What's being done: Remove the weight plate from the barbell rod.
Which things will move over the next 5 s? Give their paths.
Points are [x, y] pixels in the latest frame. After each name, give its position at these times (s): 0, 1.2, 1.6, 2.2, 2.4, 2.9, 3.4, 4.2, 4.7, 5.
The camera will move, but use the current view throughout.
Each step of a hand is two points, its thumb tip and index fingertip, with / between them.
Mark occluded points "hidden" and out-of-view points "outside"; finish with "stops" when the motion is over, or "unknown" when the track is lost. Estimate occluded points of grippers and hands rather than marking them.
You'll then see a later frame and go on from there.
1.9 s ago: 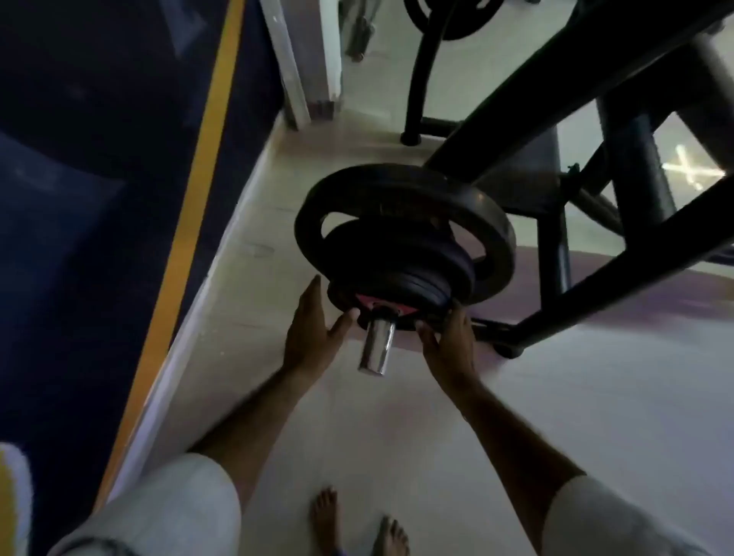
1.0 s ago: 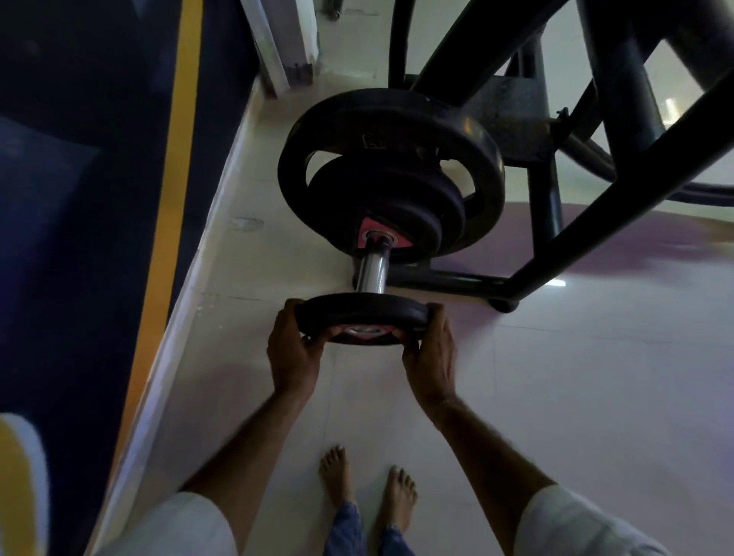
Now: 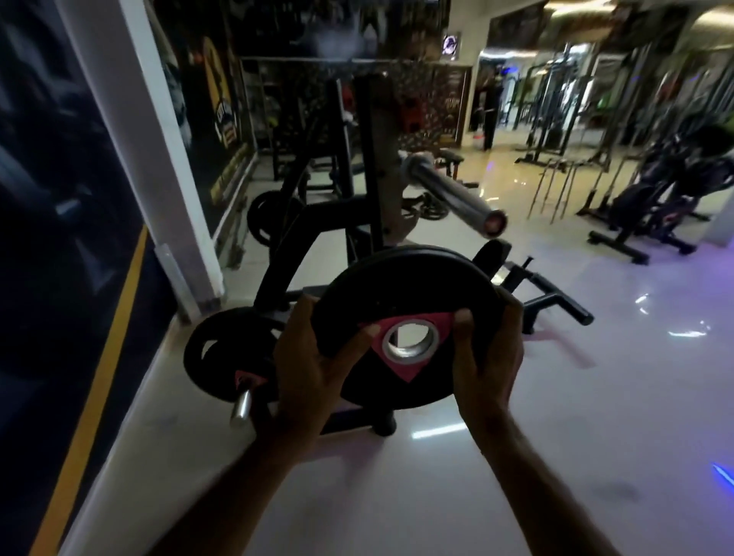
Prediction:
small black weight plate with pink triangle: [408, 332] [439, 208] [412, 187] [408, 183] [411, 178] stops
small black weight plate with pink triangle: [250, 376] [250, 376] [250, 376] [250, 376] [250, 376] [250, 376] [250, 376] [246, 380] [243, 398] [230, 442]
left hand: [372, 327]/[342, 306] [453, 184]/[424, 162] [416, 168]/[395, 160] [411, 156]/[386, 146] [411, 134]/[377, 120] [292, 192]/[266, 174] [200, 314]/[189, 305] [228, 377]/[207, 368] [225, 385]/[213, 393] [206, 424]/[195, 438]
right hand: [468, 306]/[480, 292] [492, 171]/[495, 170] [445, 157]/[451, 150] [441, 154]/[451, 141] [446, 127]/[447, 113] [339, 180]/[338, 162] [244, 317]/[252, 300] [261, 376]/[272, 359] [264, 391]/[266, 378] [256, 431]/[258, 423]

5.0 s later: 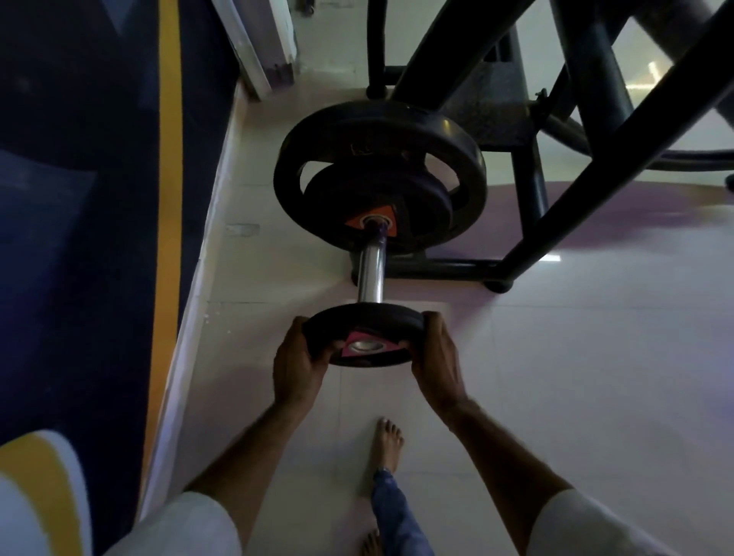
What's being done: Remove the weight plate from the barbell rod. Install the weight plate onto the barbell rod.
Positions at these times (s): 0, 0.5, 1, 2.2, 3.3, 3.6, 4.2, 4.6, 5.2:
small black weight plate with pink triangle: [366, 338] [569, 461] hidden outside outside outside outside hidden hidden
left hand: [344, 335]/[317, 327] outside/[469, 515] unknown
right hand: [409, 339]/[411, 326] outside unknown

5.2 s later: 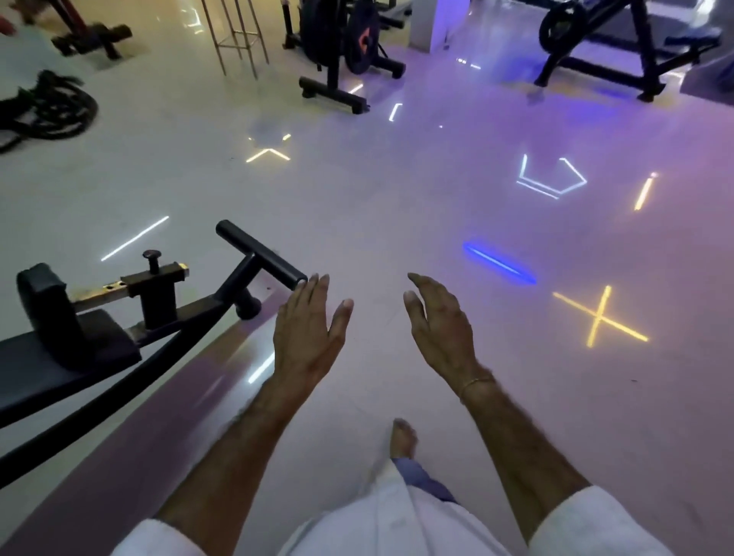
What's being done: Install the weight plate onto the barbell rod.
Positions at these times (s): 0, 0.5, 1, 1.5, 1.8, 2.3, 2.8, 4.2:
left hand: [346, 300]/[323, 275] [323, 136]/[305, 135] [257, 59]/[241, 62] [155, 24]/[137, 31] [78, 9]/[60, 17] outside outside outside
right hand: [411, 294]/[412, 276] [365, 125]/[364, 122] [294, 49]/[291, 50] [170, 8]/[163, 10] outside outside outside outside

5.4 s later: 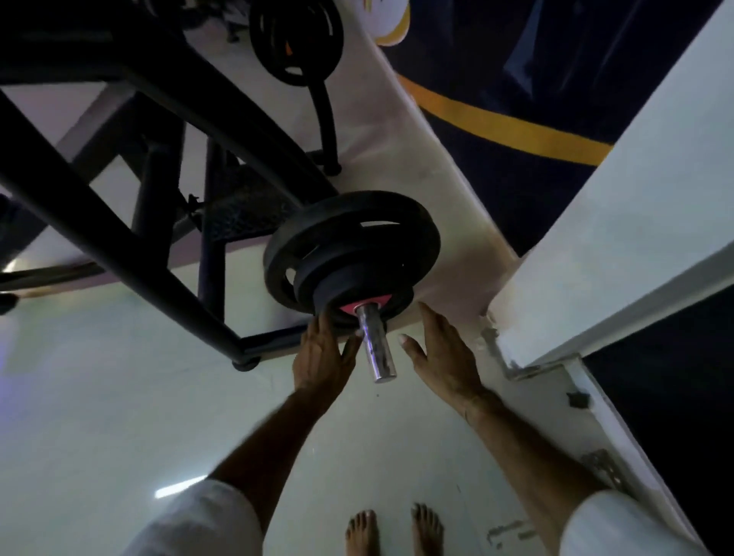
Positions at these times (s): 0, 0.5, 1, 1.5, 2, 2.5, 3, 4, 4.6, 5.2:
small black weight plate with pink triangle: [365, 300] [364, 302] [377, 352] [381, 506] hidden hidden hidden outside outside outside
left hand: [360, 334]/[330, 305] [345, 311]/[317, 304] [358, 362]/[334, 348] [343, 537]/[312, 520] unknown
right hand: [402, 335]/[420, 299] [381, 300]/[406, 278] [399, 351]/[418, 327] [421, 539]/[446, 465] unknown

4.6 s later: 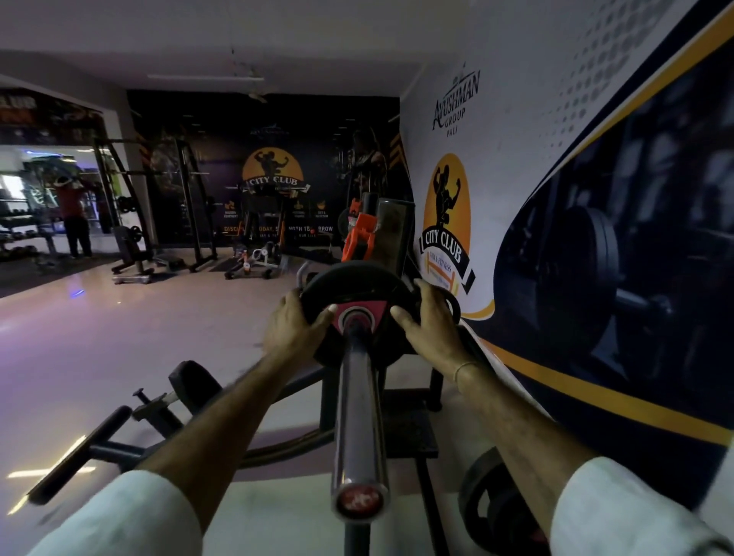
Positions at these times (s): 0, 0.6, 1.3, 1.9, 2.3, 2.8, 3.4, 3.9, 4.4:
small black weight plate with pink triangle: [550, 523] [550, 523] [550, 523] [556, 521] [561, 544] outside outside outside [362, 549]
left hand: [333, 309]/[305, 293] [609, 432]/[549, 381] [592, 501]/[557, 478] [546, 521]/[508, 508] [555, 546]/[525, 531] outside outside outside outside/[241, 507]
right hand: [393, 308]/[416, 277] [668, 422]/[649, 389] [630, 503]/[623, 482] [579, 520]/[588, 501] [585, 548]/[589, 519] outside outside outside [434, 523]/[493, 438]

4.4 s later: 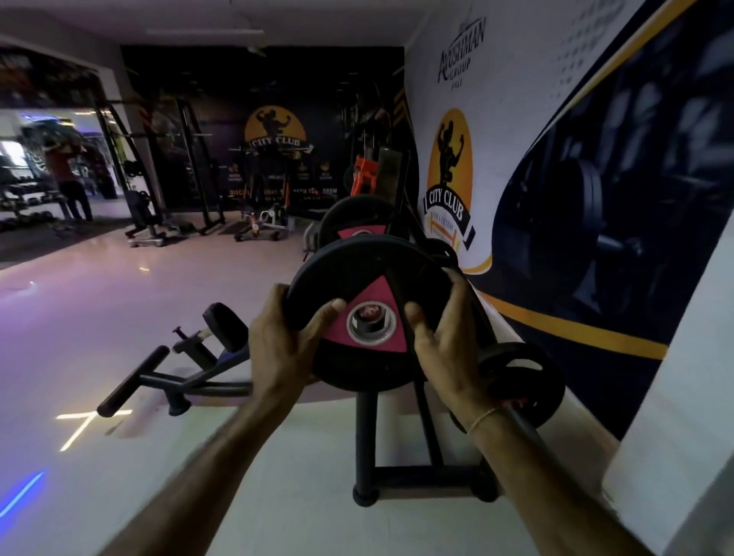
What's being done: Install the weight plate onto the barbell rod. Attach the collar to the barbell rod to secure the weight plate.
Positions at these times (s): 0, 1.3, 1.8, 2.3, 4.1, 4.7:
small black weight plate with pink triangle: [369, 316] [363, 239] stops
orange barbell collar clamp: [365, 177] [365, 177] [365, 177] [365, 181] [369, 308] [368, 301]
left hand: [338, 304]/[308, 295] [347, 234]/[326, 204] unknown
right hand: [406, 303]/[439, 267] [377, 233]/[403, 209] [386, 205]/[387, 198] [385, 208]/[389, 199] [392, 303]/[386, 291] [388, 296]/[389, 279]

